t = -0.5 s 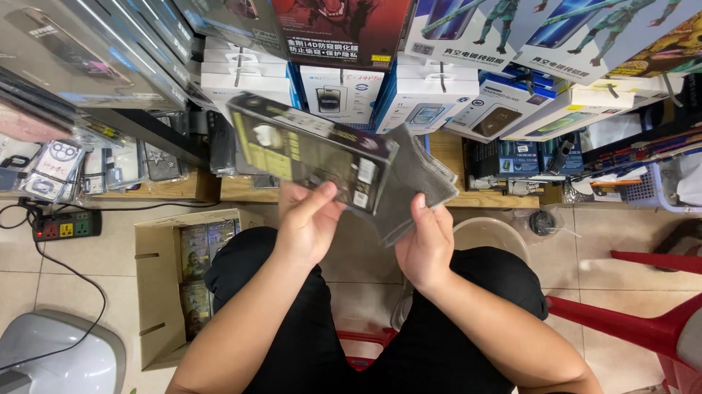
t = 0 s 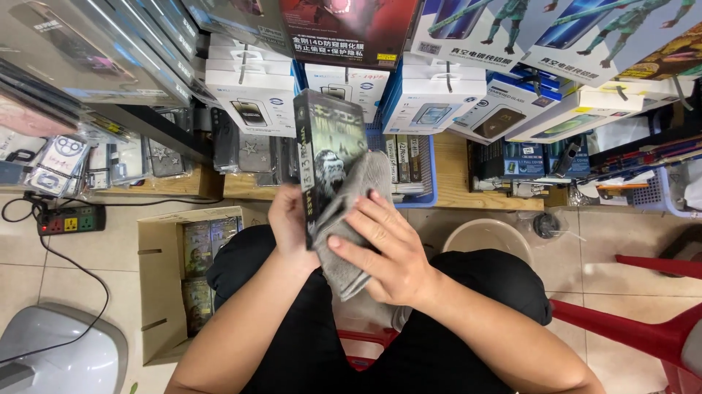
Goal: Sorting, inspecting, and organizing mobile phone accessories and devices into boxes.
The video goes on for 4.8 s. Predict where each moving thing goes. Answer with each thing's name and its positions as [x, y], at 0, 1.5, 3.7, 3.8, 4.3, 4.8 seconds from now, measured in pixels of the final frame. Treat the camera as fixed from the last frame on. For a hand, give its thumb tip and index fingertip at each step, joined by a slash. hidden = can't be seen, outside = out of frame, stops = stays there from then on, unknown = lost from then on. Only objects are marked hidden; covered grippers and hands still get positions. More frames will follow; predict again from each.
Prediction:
dark screen protector box: [331, 159] [383, 218] [232, 244] [240, 241] [239, 242] [246, 239]
gray cleaning cloth: [353, 224] [419, 149] [467, 243] [458, 245] [443, 250] [455, 248]
left hand: [347, 209]/[333, 198] [381, 206]/[403, 191] [224, 258]/[217, 252] [236, 259]/[228, 256] [231, 260]/[222, 249] [248, 244]/[231, 228]
right hand: [351, 266]/[328, 240] [393, 217]/[392, 156] [463, 243]/[494, 215] [462, 229]/[479, 212] [473, 235]/[473, 197] [488, 229]/[485, 193]

